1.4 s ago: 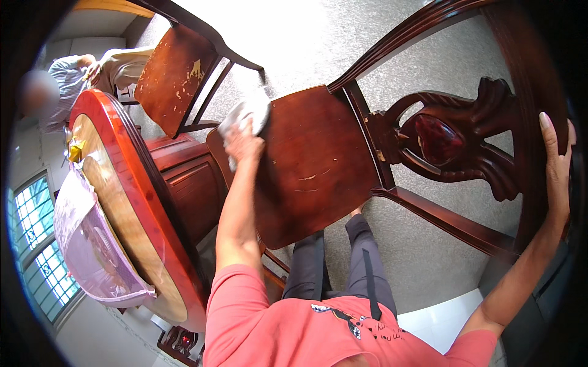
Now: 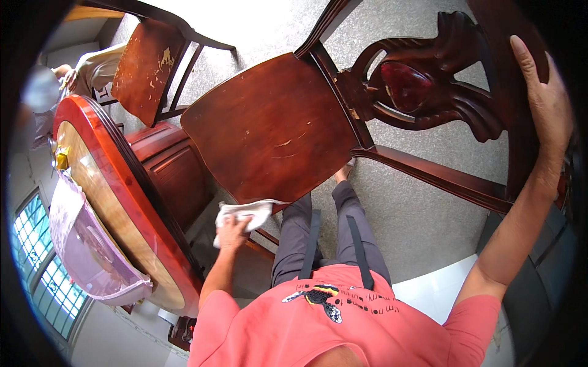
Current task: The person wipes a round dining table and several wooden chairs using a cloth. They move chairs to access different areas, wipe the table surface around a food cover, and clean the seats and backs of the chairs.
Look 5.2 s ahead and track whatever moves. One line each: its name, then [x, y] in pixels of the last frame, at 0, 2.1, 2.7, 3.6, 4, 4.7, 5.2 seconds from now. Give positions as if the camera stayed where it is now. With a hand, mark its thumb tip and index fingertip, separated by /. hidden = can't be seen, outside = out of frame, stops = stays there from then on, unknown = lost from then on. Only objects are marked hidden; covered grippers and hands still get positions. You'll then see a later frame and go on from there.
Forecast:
white cleaning cloth: [244, 217] [244, 243] [261, 202] [231, 209] [224, 217] [214, 242] [148, 276]
left hand: [242, 232]/[249, 218] [239, 235]/[237, 233] [256, 214]/[257, 194] [228, 215]/[234, 199] [218, 219]/[223, 211] [190, 240]/[205, 229] [133, 283]/[136, 268]

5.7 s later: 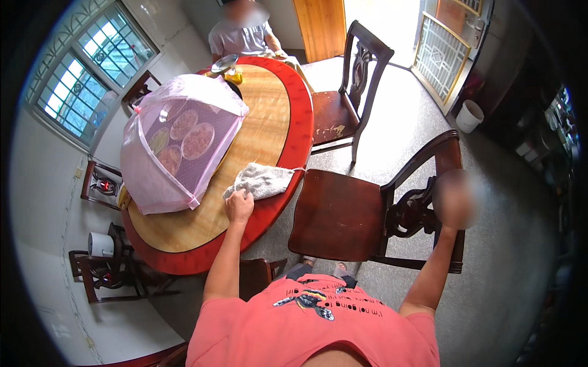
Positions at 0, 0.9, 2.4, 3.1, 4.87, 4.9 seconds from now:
white cleaning cloth: [262, 181] [287, 154] [290, 88] [291, 93] [288, 167] [288, 167]
left hand: [251, 194]/[248, 191] [287, 150]/[282, 133] [301, 85]/[287, 77] [299, 91]/[286, 82] [293, 170]/[287, 159] [291, 165]/[285, 156]
right hand: [449, 181]/[460, 179] [463, 190]/[474, 186] [482, 181]/[488, 196] [482, 183]/[488, 198] [458, 152]/[466, 171] [457, 151]/[465, 170]

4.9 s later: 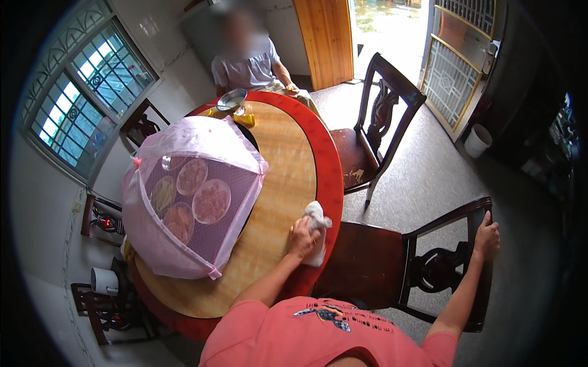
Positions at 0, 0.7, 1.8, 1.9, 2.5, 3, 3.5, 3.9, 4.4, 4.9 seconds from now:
white cleaning cloth: [316, 232] [309, 233] [302, 231] [300, 233] [299, 234] [303, 249] [303, 249] [308, 250] stops
left hand: [320, 231]/[312, 218] [283, 219]/[309, 211] [271, 234]/[268, 231] [276, 234]/[273, 227] [305, 254]/[306, 235] [311, 260]/[310, 242] [315, 259]/[316, 242] [322, 257]/[324, 241] stops
right hand: [486, 212]/[490, 227] [487, 211]/[492, 223] [489, 210]/[493, 227] [489, 211]/[492, 227] [490, 211]/[493, 228] [490, 215]/[493, 230] [486, 205]/[488, 212] [491, 216]/[492, 220] [492, 216]/[493, 216] [494, 213]/[494, 230]

